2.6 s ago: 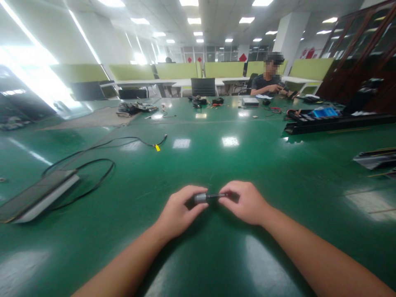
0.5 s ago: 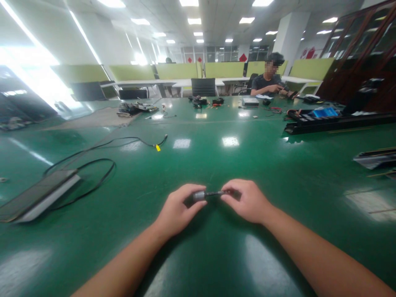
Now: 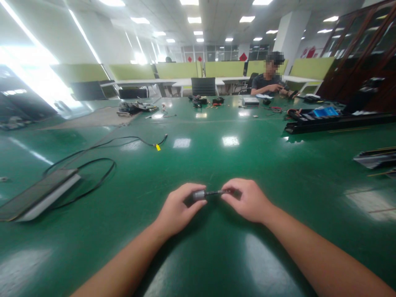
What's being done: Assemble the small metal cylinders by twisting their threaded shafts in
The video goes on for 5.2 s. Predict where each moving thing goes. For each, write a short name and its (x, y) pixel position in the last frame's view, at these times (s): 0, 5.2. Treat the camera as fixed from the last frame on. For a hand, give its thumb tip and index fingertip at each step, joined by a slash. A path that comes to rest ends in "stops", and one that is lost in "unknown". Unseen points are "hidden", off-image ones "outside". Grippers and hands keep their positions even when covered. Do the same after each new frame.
small metal cylinder with dark threaded shaft: (206, 194) (135, 193)
left hand: (204, 201)/(205, 189) (155, 197)/(149, 184)
right hand: (224, 197)/(222, 195) (223, 195)/(219, 185)

